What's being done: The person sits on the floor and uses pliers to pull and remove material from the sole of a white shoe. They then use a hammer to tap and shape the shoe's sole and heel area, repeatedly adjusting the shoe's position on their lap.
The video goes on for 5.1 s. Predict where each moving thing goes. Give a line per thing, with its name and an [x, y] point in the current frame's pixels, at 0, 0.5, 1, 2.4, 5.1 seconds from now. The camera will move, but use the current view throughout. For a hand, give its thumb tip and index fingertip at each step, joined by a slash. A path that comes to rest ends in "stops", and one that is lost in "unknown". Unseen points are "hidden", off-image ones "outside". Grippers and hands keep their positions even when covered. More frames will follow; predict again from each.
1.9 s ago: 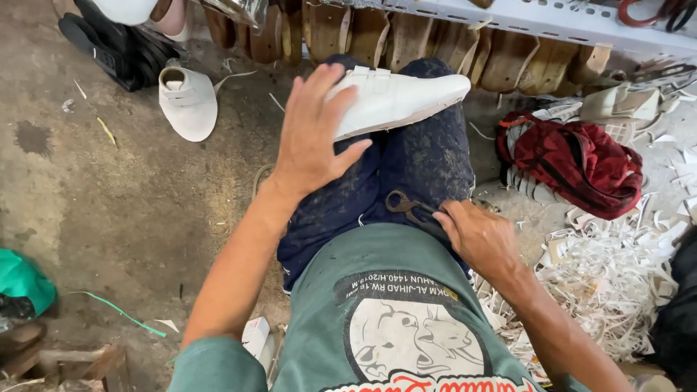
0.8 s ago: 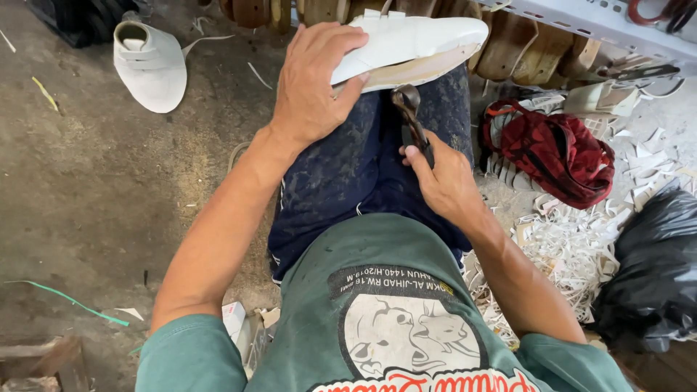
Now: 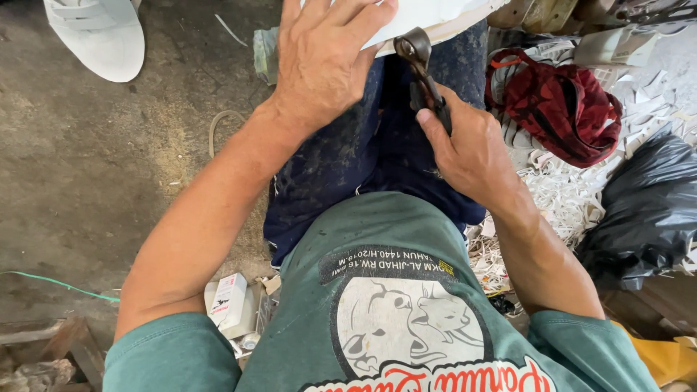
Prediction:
white strap shoe on a last: [412, 13] [420, 11] outside hidden [405, 1]
black-handled metal pliers: [427, 83] [433, 83] [432, 21] [450, 26] [450, 62]
left hand: [367, 44]/[387, 7] [380, 37]/[396, 1] outside unknown
right hand: [424, 112]/[423, 90] [434, 115]/[434, 116] [429, 49]/[433, 67] [444, 56]/[444, 82] [454, 92]/[481, 51]

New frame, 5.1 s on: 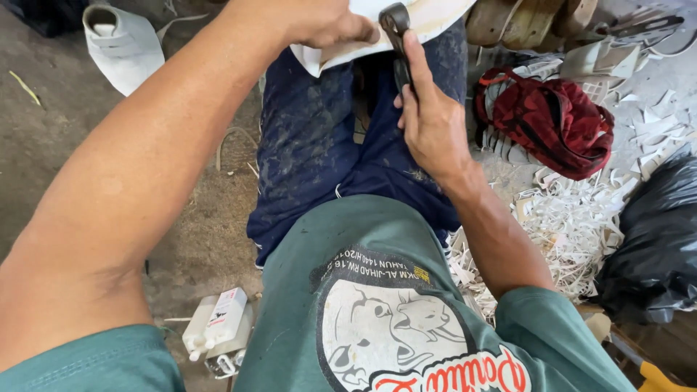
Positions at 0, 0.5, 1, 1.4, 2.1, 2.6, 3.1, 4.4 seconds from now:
white strap shoe on a last: [376, 15] [381, 13] [383, 26] [387, 25] [391, 25] [396, 56] [374, 35] [382, 35]
black-handled metal pliers: [403, 57] [400, 73] [374, 122] [386, 105] [385, 109] [375, 132] [405, 92] [435, 123]
left hand: [378, 38]/[342, 28] [368, 56]/outside [323, 79]/[330, 22] [336, 77]/[333, 22] [326, 81]/[334, 25] [344, 100]/[341, 37] [350, 55]/[341, 29] [437, 33]/outside
right hand: [414, 88]/[425, 42] [404, 104]/[429, 54] [381, 141]/[373, 115] [390, 123]/[385, 107] [390, 126]/[388, 131] [383, 150]/[382, 141] [402, 126]/[419, 71] [427, 141]/[419, 147]

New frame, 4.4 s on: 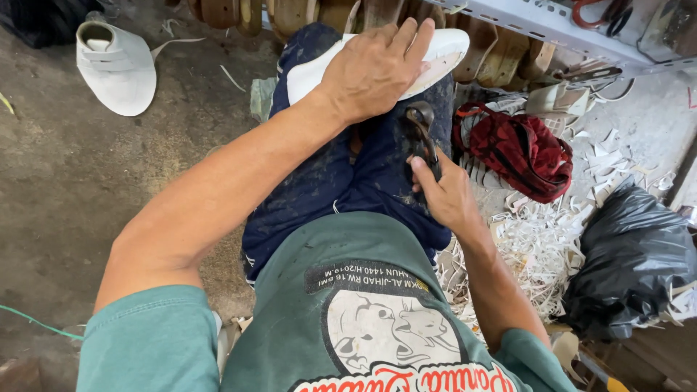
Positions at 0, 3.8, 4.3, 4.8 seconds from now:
white strap shoe on a last: [379, 65] hidden hidden [366, 87]
black-handled metal pliers: [425, 144] [442, 101] [424, 137] [406, 214]
right hand: [418, 159]/[409, 165] [438, 108]/[449, 114] [423, 141]/[430, 149] unknown

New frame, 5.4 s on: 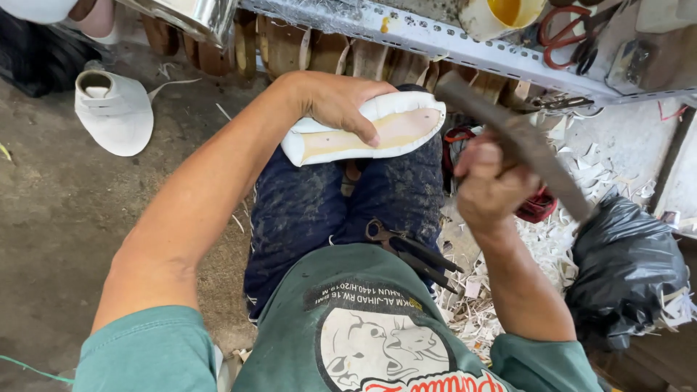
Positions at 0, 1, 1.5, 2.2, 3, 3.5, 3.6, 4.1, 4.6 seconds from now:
white strap shoe on a last: [365, 128] [364, 133] [368, 135] [369, 132] [375, 128] [370, 136] [367, 136] [361, 149] [364, 149]
cobbler's hammer: [512, 139] [502, 117] [449, 141] [444, 159] [398, 153] [429, 136] [461, 139] [497, 128] [511, 174]
left hand: [375, 146]/[399, 103] [383, 145]/[396, 106] [384, 99]/[389, 107] [384, 94]/[372, 119] [389, 88]/[366, 113] [382, 93]/[365, 117] [382, 95]/[356, 118] [378, 137]/[390, 119] [357, 189]/[354, 147]
right hand: [474, 138]/[467, 132] [471, 123]/[461, 138] [436, 148]/[441, 147] [389, 162]/[400, 149] [374, 165]/[389, 157] [397, 149]/[409, 150] [408, 144]/[412, 134] [466, 138]/[460, 136] [492, 176]/[484, 175]

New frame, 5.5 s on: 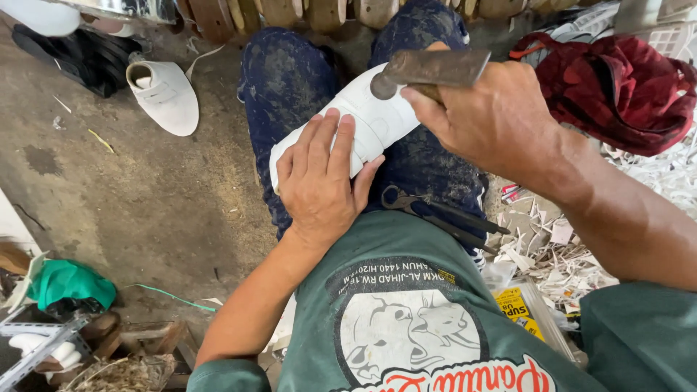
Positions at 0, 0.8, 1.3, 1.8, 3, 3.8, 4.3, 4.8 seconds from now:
white strap shoe on a last: [359, 122] [361, 114] [348, 118] [337, 105] [345, 106] [346, 107] [361, 136] [348, 127]
cobbler's hammer: [433, 70] [474, 151] [483, 74] outside outside stops
left hand: [381, 158]/[347, 121] [371, 141]/[330, 105] [366, 154]/[335, 117] [335, 136]/[329, 106] [289, 93]/[352, 70] [298, 91]/[355, 75] [320, 127]/[379, 125] [350, 109]/[323, 92]
right hand: [407, 93]/[437, 53] [448, 155]/[448, 156] [450, 92]/[451, 97] outside [411, 61]/[412, 57] [416, 59]/[407, 57] [364, 207]/[352, 126] [379, 64]/[362, 40]

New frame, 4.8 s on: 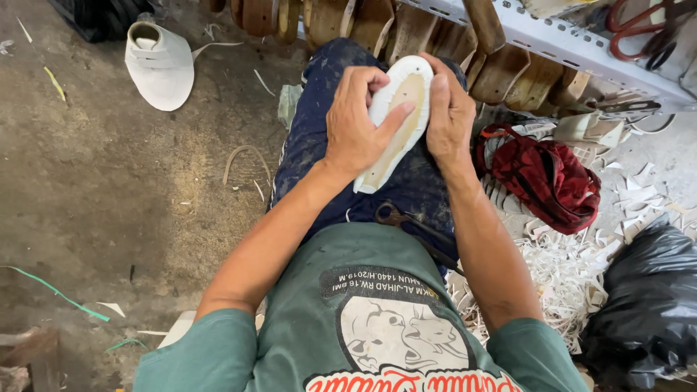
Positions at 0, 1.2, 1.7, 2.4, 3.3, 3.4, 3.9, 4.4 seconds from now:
white strap shoe on a last: [394, 122] [402, 117] [387, 126] [386, 137] stops
black-handled metal pliers: [416, 229] [419, 223] [421, 220] [473, 170] [482, 166] [482, 165] [474, 175] [478, 179]
left hand: [410, 103]/[385, 86] [412, 113]/[403, 68] [429, 137]/[439, 100] [431, 149]/[444, 114] [431, 148]/[441, 112] [432, 146]/[442, 114] [430, 147]/[439, 110] [430, 149]/[445, 114]
right hand: [441, 78]/[422, 60] [429, 236]/[445, 228] [407, 241]/[430, 216] [472, 188]/[470, 165] [484, 181]/[477, 162] [483, 182]/[486, 193] [488, 189]/[482, 168] [484, 203]/[491, 197]

